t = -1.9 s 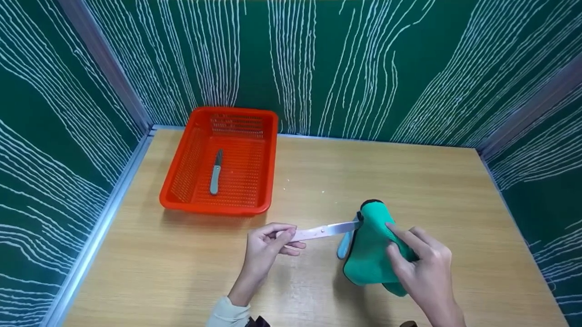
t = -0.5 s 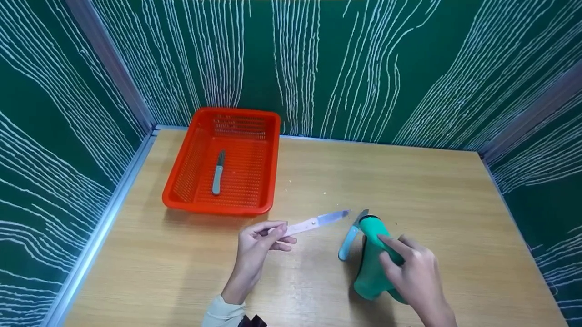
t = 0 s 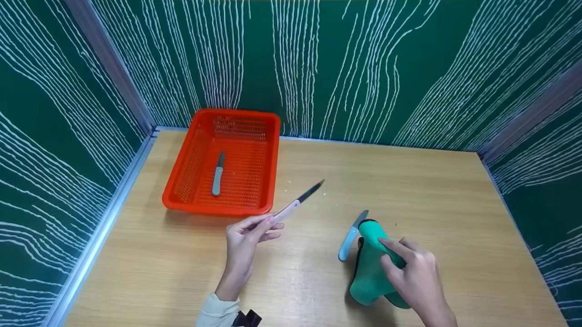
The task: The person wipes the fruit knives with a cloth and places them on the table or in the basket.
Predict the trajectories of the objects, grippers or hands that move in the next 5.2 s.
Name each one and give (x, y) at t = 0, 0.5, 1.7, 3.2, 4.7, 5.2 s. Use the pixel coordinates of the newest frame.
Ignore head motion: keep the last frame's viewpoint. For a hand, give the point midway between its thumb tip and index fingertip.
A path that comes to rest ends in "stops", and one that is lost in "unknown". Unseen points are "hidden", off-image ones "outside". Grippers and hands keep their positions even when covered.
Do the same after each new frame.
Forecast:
pink-handled fruit knife: (295, 204) (268, 189) (239, 168) (239, 169) (240, 182) (242, 184)
green cloth with black trim: (375, 264) (374, 266) (377, 267) (385, 267) (389, 268) (392, 270)
left hand: (285, 216) (269, 207) (246, 188) (240, 172) (238, 195) (250, 184)
right hand: (396, 244) (394, 246) (397, 246) (407, 244) (410, 245) (416, 247)

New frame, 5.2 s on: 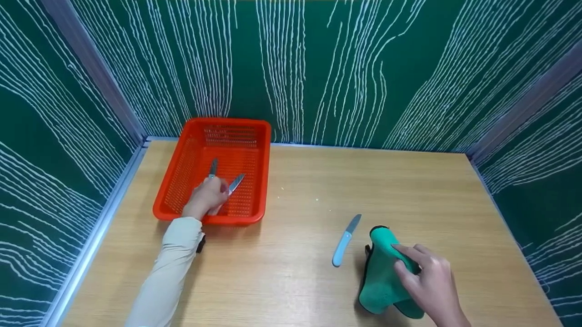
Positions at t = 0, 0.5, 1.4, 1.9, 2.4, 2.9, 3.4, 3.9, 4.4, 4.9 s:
light blue-handled fruit knife: (346, 239) (346, 239) (346, 239) (346, 239) (346, 239) (346, 239) (346, 238) (346, 237) (340, 235) (332, 229)
left hand: (242, 192) (257, 179) (291, 195) (317, 212) (332, 226) (347, 244) (352, 248) (347, 245) (340, 238) (327, 229)

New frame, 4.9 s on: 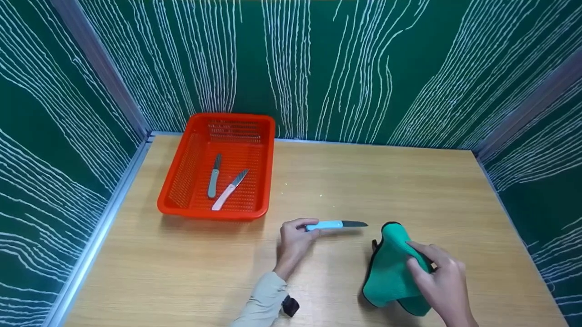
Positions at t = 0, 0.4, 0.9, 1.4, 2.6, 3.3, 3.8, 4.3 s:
light blue-handled fruit knife: (336, 224) (337, 224) (344, 233) (341, 236) (327, 234) (333, 237) (332, 236) (327, 234)
green cloth with black trim: (393, 270) (393, 261) (382, 254) (377, 241) (376, 257) (367, 247) (367, 248) (370, 260)
left hand: (331, 224) (327, 224) (332, 235) (331, 235) (315, 238) (325, 240) (321, 238) (315, 236)
right hand: (422, 246) (423, 238) (409, 230) (368, 242) (403, 235) (361, 238) (372, 239) (391, 237)

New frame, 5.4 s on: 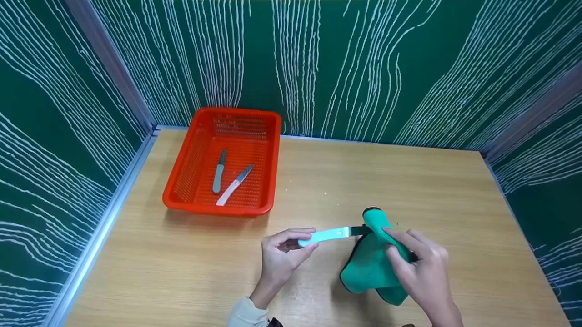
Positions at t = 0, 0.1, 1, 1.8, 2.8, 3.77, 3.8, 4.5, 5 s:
light blue-handled fruit knife: (340, 233) (338, 233) (335, 236) (333, 237) (342, 244) (331, 241) stops
green cloth with black trim: (374, 257) (373, 257) (372, 248) (382, 257) (375, 252) (381, 269) (381, 269) (380, 264) (371, 248)
right hand: (399, 235) (393, 235) (377, 240) (409, 237) (368, 247) (399, 245) (400, 245) (406, 241) (375, 238)

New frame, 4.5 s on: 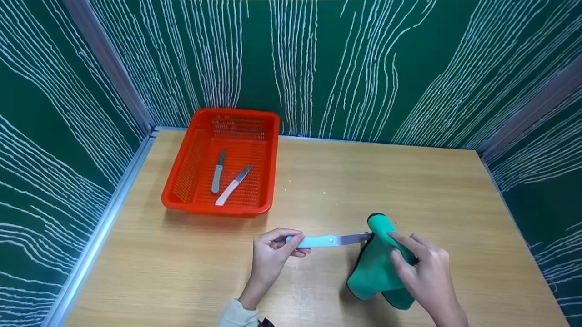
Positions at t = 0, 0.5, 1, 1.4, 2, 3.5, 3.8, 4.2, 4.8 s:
green cloth with black trim: (378, 262) (369, 246) (366, 235) (366, 239) (370, 260) (360, 240) (361, 242) (360, 258) (371, 258)
right hand: (404, 238) (373, 235) (359, 243) (365, 242) (391, 238) (351, 245) (360, 244) (377, 239) (395, 237)

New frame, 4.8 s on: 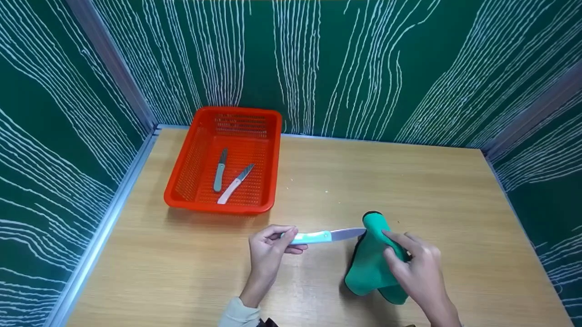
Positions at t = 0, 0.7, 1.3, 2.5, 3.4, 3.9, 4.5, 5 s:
light blue-handled fruit knife: (324, 237) (327, 238) (324, 236) (322, 236) (325, 238) (318, 237) (306, 222) (278, 197)
green cloth with black trim: (374, 258) (363, 238) (359, 233) (362, 248) (356, 233) (356, 254) (372, 258) (375, 258)
left hand: (308, 229) (311, 228) (309, 228) (307, 230) (311, 234) (304, 234) (299, 234) (275, 211)
right hand: (398, 237) (357, 241) (355, 240) (385, 230) (353, 240) (377, 236) (393, 238) (398, 237)

